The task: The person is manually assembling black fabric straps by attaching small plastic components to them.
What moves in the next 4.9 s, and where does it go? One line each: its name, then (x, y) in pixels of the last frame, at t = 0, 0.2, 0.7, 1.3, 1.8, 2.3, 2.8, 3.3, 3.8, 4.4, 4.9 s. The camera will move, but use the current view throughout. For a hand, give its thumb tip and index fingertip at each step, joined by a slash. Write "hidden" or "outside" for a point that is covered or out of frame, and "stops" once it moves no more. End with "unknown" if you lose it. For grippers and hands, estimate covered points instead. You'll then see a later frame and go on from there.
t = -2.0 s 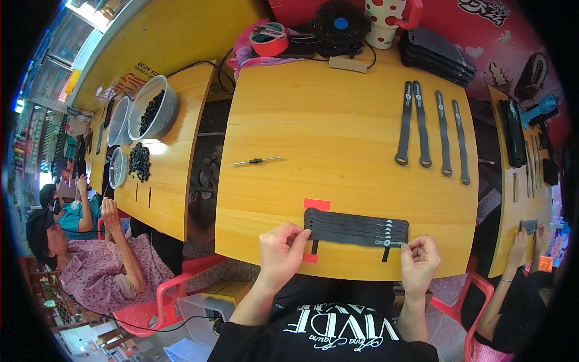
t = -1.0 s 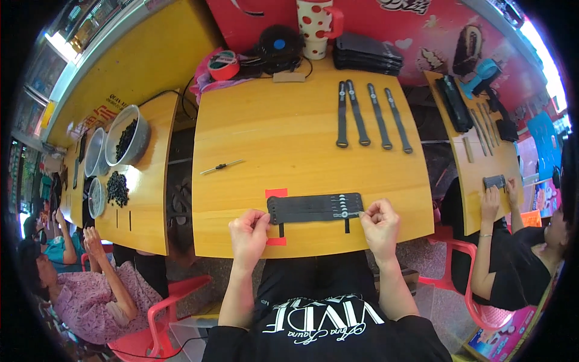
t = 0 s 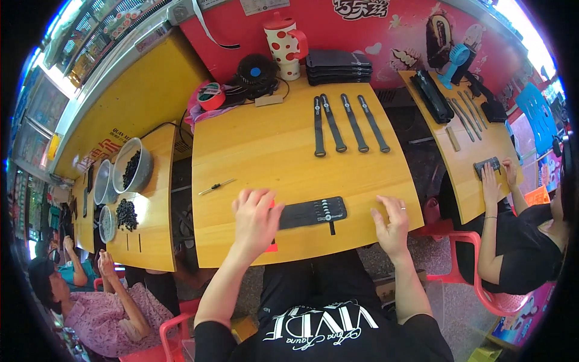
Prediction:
black fabric strap with white logo: (318, 127) (318, 127) (277, 142) (316, 267) (303, 231) (302, 226) stops
left hand: (284, 209)/(275, 195) (315, 155)/(301, 156) (268, 166)/(257, 166) (287, 274)/(281, 271) (264, 242)/(263, 236) (262, 242)/(261, 236) (261, 242)/(260, 237) (261, 241)/(260, 236) (261, 242)/(260, 237) (267, 240)/(265, 236) (265, 237)/(261, 236)
right hand: (370, 215)/(375, 200) (371, 211)/(375, 200) (372, 209)/(375, 199) (356, 259)/(357, 248) (351, 231)/(353, 226) (350, 227)/(355, 226) (350, 226)/(353, 225) (350, 226)/(353, 226) (350, 225)/(353, 225) (356, 226)/(359, 225) (357, 225)/(359, 224)

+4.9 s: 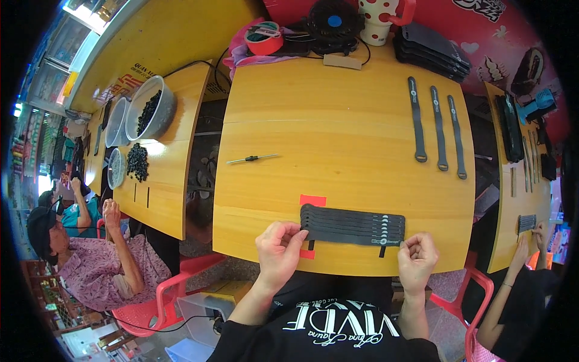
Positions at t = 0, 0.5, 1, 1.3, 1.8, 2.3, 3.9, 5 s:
black fabric strap with white logo: (417, 119) (417, 119) (417, 119) (417, 119) (417, 119) (417, 119) (359, 192) (358, 254)
left hand: (304, 232)/(299, 230) (302, 230)/(297, 230) (302, 228)/(298, 229) (287, 234)/(287, 227) (318, 271)/(307, 222) (314, 272)/(298, 216) (327, 203)/(320, 200) (303, 246)/(304, 241)
right hand: (405, 245)/(409, 246) (405, 245)/(409, 246) (405, 243)/(411, 244) (402, 239)/(407, 241) (364, 262)/(384, 239) (366, 261)/(388, 234) (332, 294)/(329, 266) (402, 259)/(402, 259)

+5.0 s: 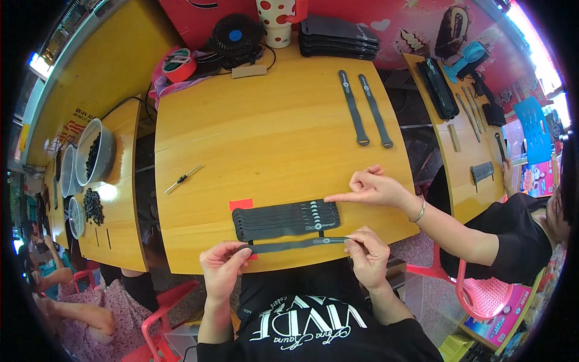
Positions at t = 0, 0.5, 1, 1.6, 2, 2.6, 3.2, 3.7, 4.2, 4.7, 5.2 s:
black fabric strap with white logo: (295, 244) (292, 240) (292, 241) (292, 237) (292, 233) (292, 232) (291, 232) (291, 231) (289, 233) (285, 235) (284, 234)
right hand: (347, 240)/(346, 239) (346, 238)/(345, 234) (346, 239)/(346, 234) (342, 234)/(347, 235) (342, 234)/(346, 233) (341, 235)/(345, 234) (342, 234)/(345, 234) (341, 233)/(345, 233) (342, 229)/(345, 231) (346, 229)/(349, 229) (346, 228)/(349, 229)

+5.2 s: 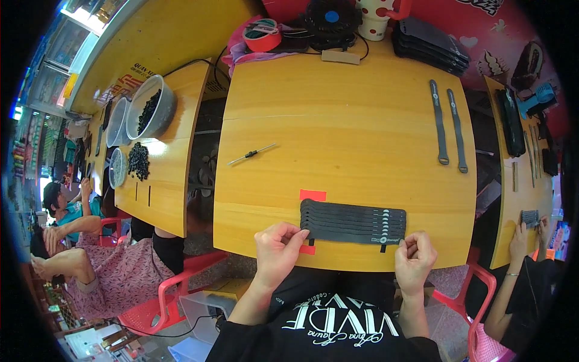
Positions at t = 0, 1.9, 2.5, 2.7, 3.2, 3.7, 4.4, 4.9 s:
black fabric strap with white logo: (353, 237) (357, 249) stops
black fabric strap with white logo: (440, 123) (440, 123) (438, 118) (424, 125) (369, 125) (377, 118) (353, 272) (355, 246)
left hand: (304, 230)/(301, 234) (316, 212)/(308, 169) (283, 201)/(276, 176) (318, 215)/(316, 195) (361, 156)/(346, 148) (362, 147)/(351, 141) (313, 269)/(315, 261) (306, 240)/(306, 231)
right hand: (404, 242)/(408, 244) (353, 227)/(370, 197) (434, 175)/(441, 156) (411, 174)/(409, 164) (383, 173)/(383, 145) (424, 186)/(426, 169) (392, 275)/(394, 266) (402, 252)/(403, 242)

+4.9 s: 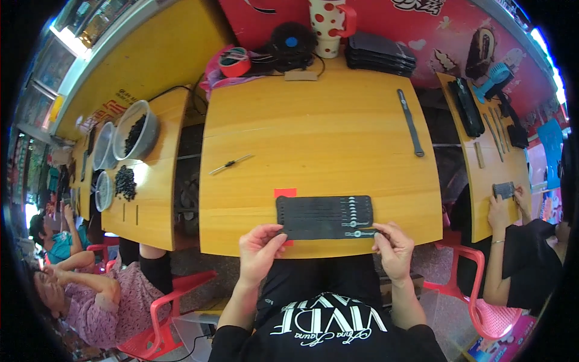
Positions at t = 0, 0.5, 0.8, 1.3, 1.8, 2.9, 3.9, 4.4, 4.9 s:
black fabric strap with white logo: (328, 234) (328, 227) (330, 225) (330, 224) (331, 223) (332, 221) (332, 218) (320, 223) (317, 221)

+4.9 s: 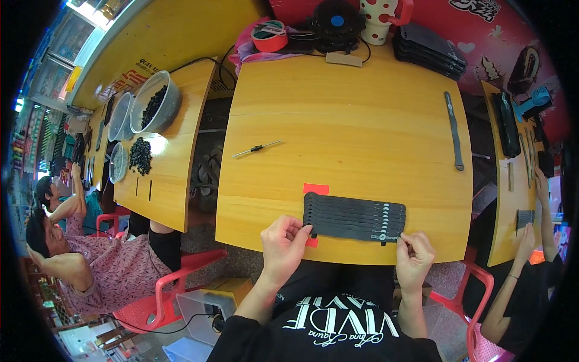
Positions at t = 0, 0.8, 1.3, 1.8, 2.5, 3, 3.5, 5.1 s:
black fabric strap with white logo: (354, 233) (356, 264) (355, 277) (368, 278) (366, 279) (379, 300) stops
black fabric strap with white logo: (454, 131) (454, 131) (454, 131) (454, 131) (454, 131) (454, 131) (454, 131) (376, 285)
left hand: (308, 226)/(301, 229) (305, 222)/(301, 225) (302, 221)/(299, 218) (309, 222)/(301, 227) (305, 222)/(298, 228) (330, 269)/(321, 212) (324, 270)/(323, 218) (344, 278)/(347, 276)
right hand: (402, 240)/(402, 238) (401, 234)/(402, 234) (401, 231)/(402, 231) (400, 232)/(401, 232) (401, 233)/(401, 232) (329, 256)/(347, 225) (429, 208)/(442, 191) (407, 287)/(408, 284)

